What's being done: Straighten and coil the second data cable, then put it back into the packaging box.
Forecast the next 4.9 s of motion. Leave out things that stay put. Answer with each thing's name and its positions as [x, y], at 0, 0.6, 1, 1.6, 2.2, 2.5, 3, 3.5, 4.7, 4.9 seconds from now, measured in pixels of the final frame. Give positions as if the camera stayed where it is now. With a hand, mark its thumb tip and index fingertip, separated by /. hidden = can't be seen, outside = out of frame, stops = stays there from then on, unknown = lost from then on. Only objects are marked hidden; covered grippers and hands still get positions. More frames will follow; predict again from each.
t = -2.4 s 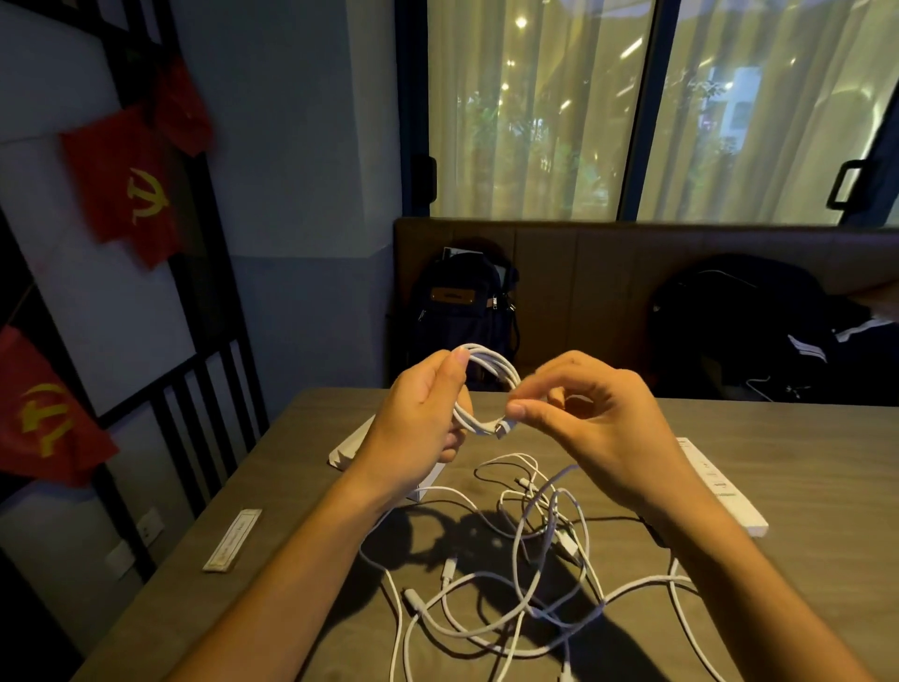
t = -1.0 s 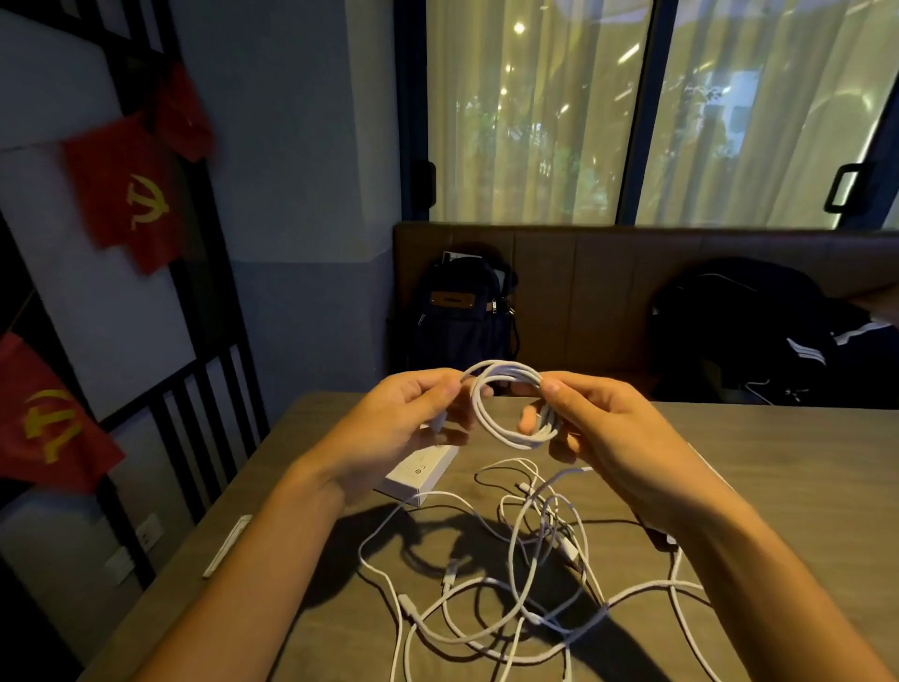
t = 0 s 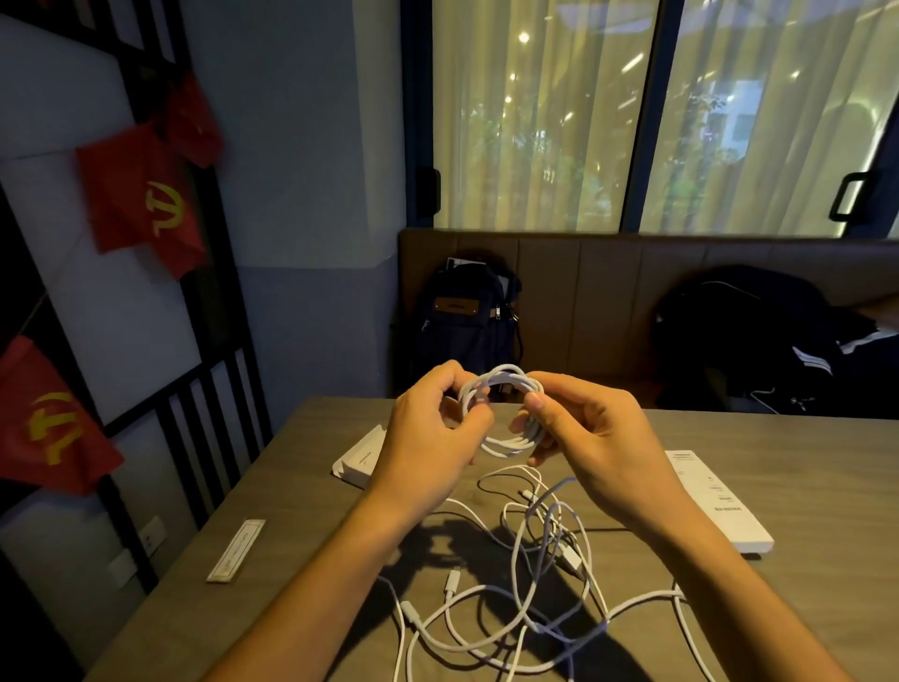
white coiled data cable: [503, 409] [527, 407] [523, 417] [467, 439] [472, 431] [482, 418] [473, 400] [456, 401] hidden hidden
small white packaging box with barcode: [362, 456] [362, 456] [362, 456] [362, 456] [421, 461] [446, 464] [461, 463] [457, 465] [462, 482] [460, 481]
left hand: [485, 399]/[483, 408] [459, 405]/[477, 397] [508, 412]/[527, 411] [434, 423]/[440, 435] [433, 497]/[381, 440] [434, 487]/[429, 414] [448, 485]/[440, 383] [445, 485]/[432, 389] [451, 476]/[447, 415] [450, 477]/[448, 417]
right hand: [531, 398]/[510, 376] [562, 380]/[532, 372] [542, 400]/[518, 389] [491, 435]/[485, 433] [495, 427]/[489, 424] [509, 415]/[501, 408] [497, 390]/[488, 366] [475, 389]/[477, 384] [500, 428]/[473, 439] [501, 449]/[489, 447]

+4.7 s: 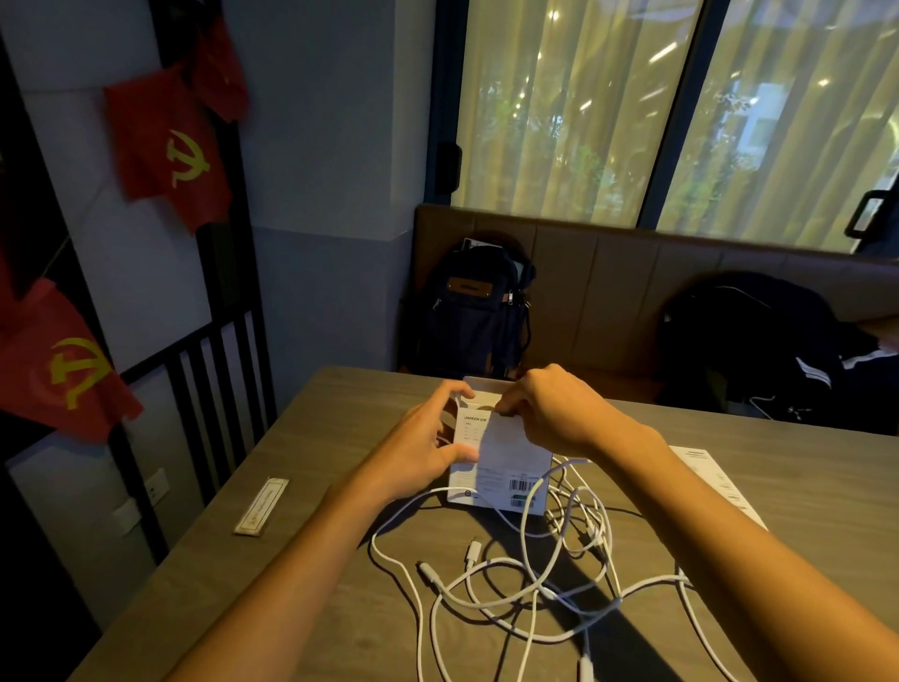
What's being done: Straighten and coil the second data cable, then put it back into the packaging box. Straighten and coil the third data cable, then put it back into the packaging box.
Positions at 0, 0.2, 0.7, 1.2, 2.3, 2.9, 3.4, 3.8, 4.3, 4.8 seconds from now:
small white packaging box with barcode: [499, 458] [497, 458] [439, 435] [439, 444] [460, 478] stops
thick white data cable: [523, 633] [523, 633] [523, 633] [523, 633] [488, 585] [566, 471] [558, 443] [519, 450] [551, 419] [500, 352]
thin white tangled cable: [569, 523] [569, 523] [569, 523] [569, 523] [567, 587] [597, 542] [567, 534] [567, 534] [572, 519] [556, 579]
left hand: [476, 452]/[476, 393] [474, 453]/[477, 395] [411, 426]/[401, 381] [408, 428]/[397, 412] [503, 465]/[510, 489] [485, 431]/[520, 432] [513, 354]/[505, 401] [535, 373]/[554, 388] [549, 399]/[565, 449] [516, 370]/[527, 372]
right hand: [526, 410]/[498, 418] [527, 431]/[513, 427] [535, 405]/[511, 397] [515, 484]/[514, 481] [500, 524]/[498, 516] [577, 409]/[558, 400] [536, 458]/[531, 458] [512, 522]/[506, 517] [576, 389]/[574, 396] [518, 474]/[503, 474]

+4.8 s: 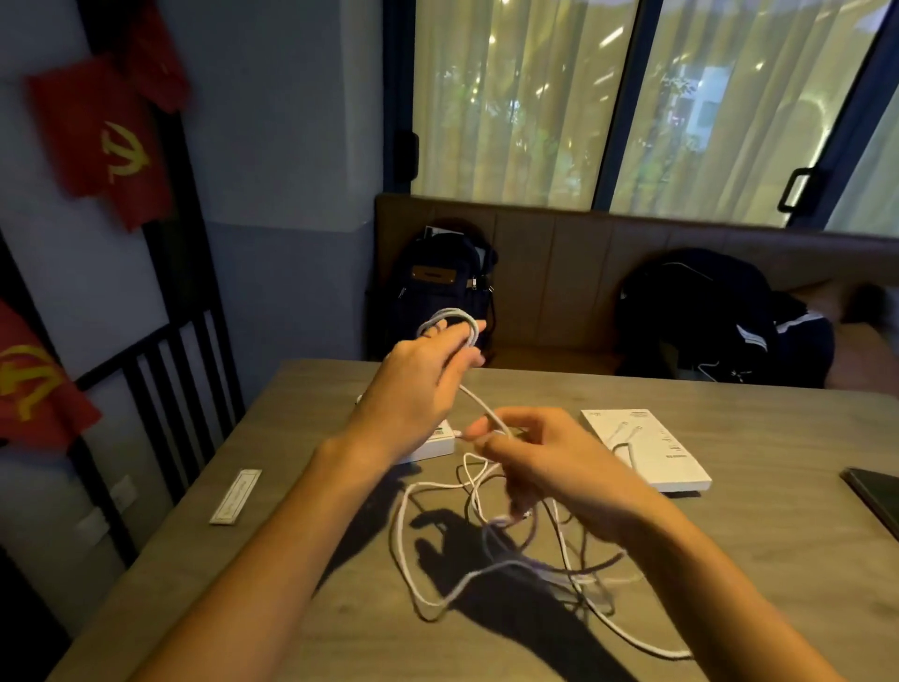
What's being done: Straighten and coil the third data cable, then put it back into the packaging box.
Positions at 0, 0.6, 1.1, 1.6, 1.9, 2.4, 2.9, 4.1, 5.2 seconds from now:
thick white data cable: [457, 330] [509, 358] [510, 415] [488, 357] [442, 340] [477, 355] [514, 375] [504, 376] [538, 384]
thin white tangled cable: [513, 527] [526, 539] [524, 474] [545, 483] stops
left hand: [471, 346]/[482, 348] [494, 329]/[535, 322] [499, 386]/[514, 430] [460, 311]/[460, 368] [404, 302]/[416, 345] [434, 316]/[479, 339] [494, 335]/[542, 343] [512, 367]/[535, 370] [529, 354]/[527, 393]
right hand: [477, 440]/[464, 442] [472, 443]/[470, 454] [527, 424]/[521, 427] [519, 360]/[503, 398] [491, 435]/[489, 456] [492, 401]/[481, 423] [505, 432]/[505, 457] [493, 421]/[500, 433] [520, 387]/[515, 373]

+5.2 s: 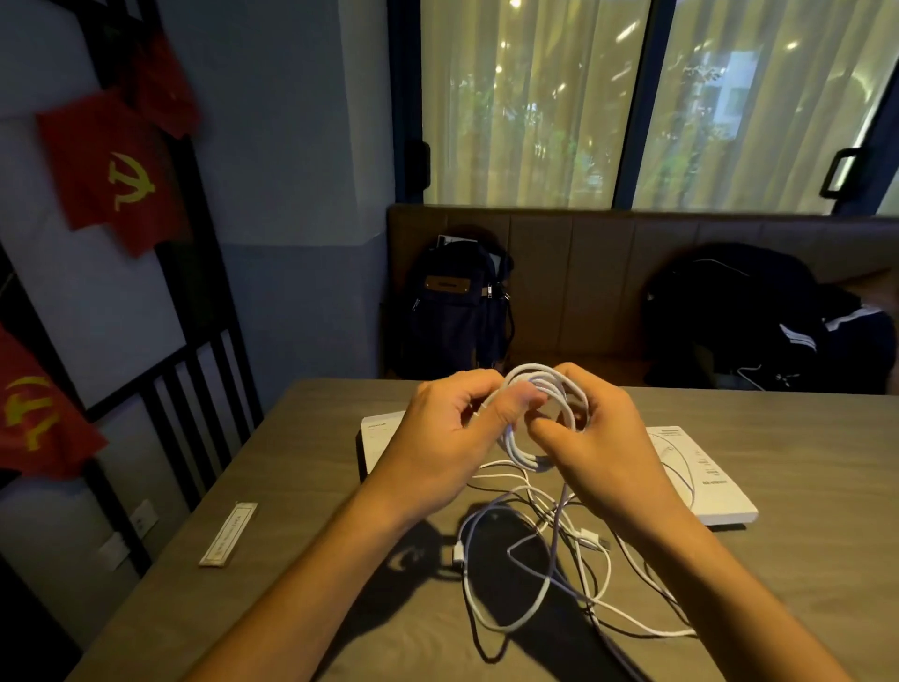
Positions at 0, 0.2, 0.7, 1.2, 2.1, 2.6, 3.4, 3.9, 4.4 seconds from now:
thick white data cable: [544, 411] [526, 422] [467, 375] [476, 399] [531, 503] [492, 423] [495, 433] [515, 413] [517, 427]
left hand: [528, 381]/[528, 426] [516, 380]/[530, 425] [445, 341]/[458, 389] [459, 366]/[479, 384] [533, 444]/[512, 499] [474, 367]/[467, 414] [479, 372]/[480, 415] [497, 391]/[497, 355] [504, 403]/[513, 381]
right hand: [524, 415]/[516, 400] [502, 422]/[490, 412] [499, 431]/[476, 435] [546, 407]/[537, 429] [604, 352]/[582, 369] [537, 425]/[543, 388] [512, 434]/[500, 429] [522, 397]/[530, 371] [501, 435]/[513, 382]

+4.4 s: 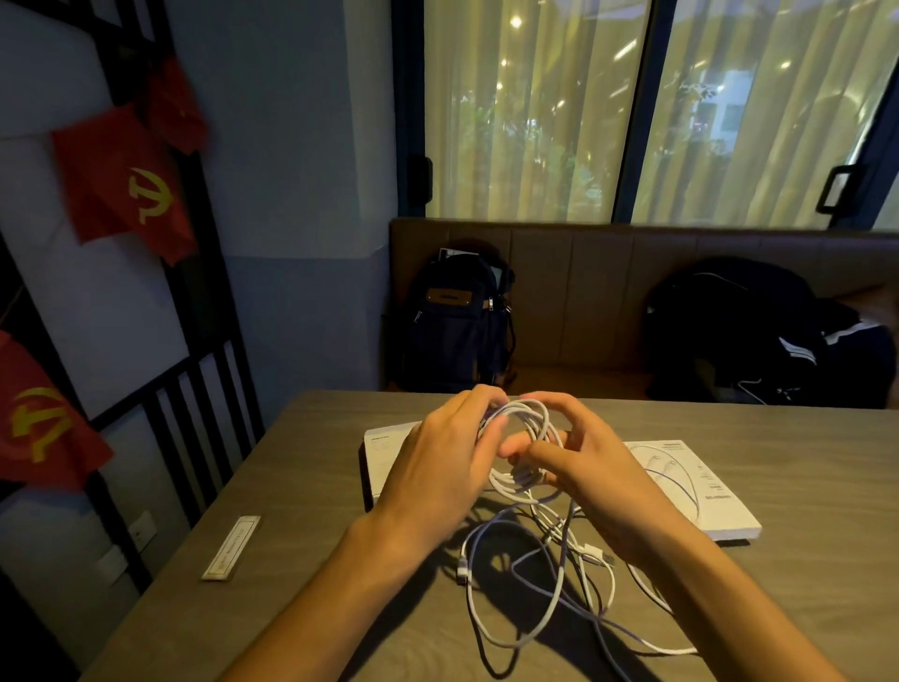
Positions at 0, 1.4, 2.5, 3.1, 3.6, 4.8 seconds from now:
small white packaging box with barcode: [386, 453] [386, 453] [386, 453] [386, 453] hidden [416, 464]
thick white data cable: [521, 442] [471, 420] [500, 422] [482, 429] stops
left hand: [508, 417]/[516, 395] [442, 372]/[463, 374] [544, 457]/[532, 389] [519, 461]/[506, 393] [512, 446]/[509, 404] [405, 446]/[371, 416]
right hand: [505, 450]/[517, 397] [496, 458]/[469, 437] [548, 408]/[508, 414] [531, 423]/[510, 416] [519, 428]/[517, 432] [497, 415]/[493, 402]

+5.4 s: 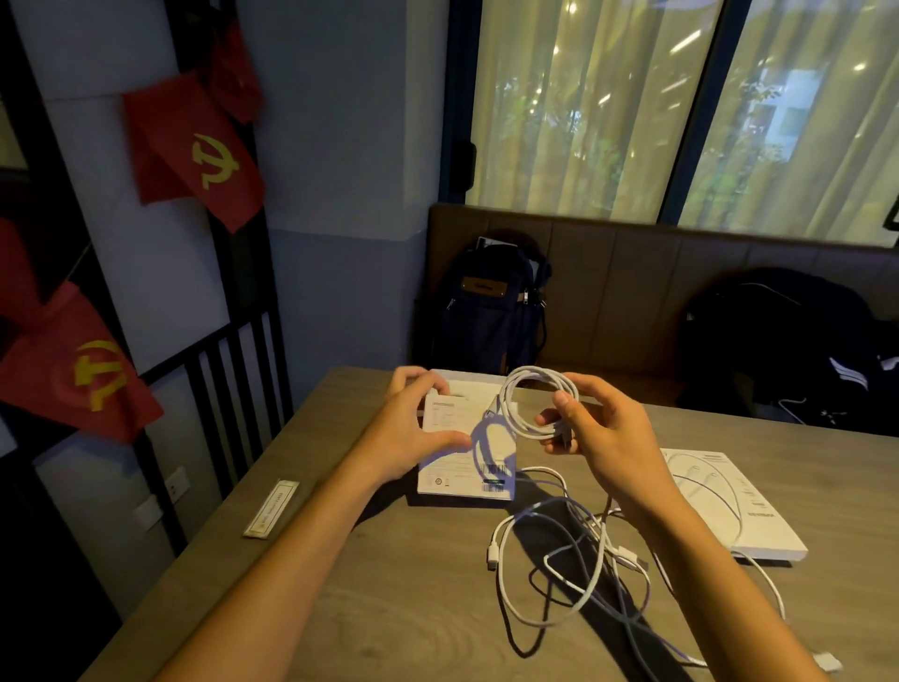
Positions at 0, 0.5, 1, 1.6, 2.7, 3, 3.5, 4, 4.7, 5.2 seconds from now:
small white packaging box with barcode: [468, 440] [480, 436] [478, 440] [473, 439] [474, 440] [473, 441] [478, 443] [484, 443] [486, 443] [479, 439]
thick white data cable: [538, 402] [508, 357] [483, 382] [483, 381] [470, 385] [474, 389] [472, 397] [474, 391] [476, 401] hidden
left hand: [469, 435]/[449, 394] [479, 434]/[464, 376] [466, 424]/[447, 399] [456, 416]/[445, 386] [449, 406]/[439, 383] [452, 407]/[448, 389] [459, 410]/[458, 393] [463, 414]/[469, 373] [470, 410]/[477, 387] [467, 401]/[481, 386]
right hand: [560, 394]/[551, 377] [528, 341]/[522, 330] [501, 370]/[491, 347] [505, 375]/[497, 348] [491, 363]/[485, 360] [510, 385]/[489, 366] [497, 386]/[498, 391] [482, 379]/[490, 379] [508, 394]/[479, 382] [501, 407]/[498, 408]

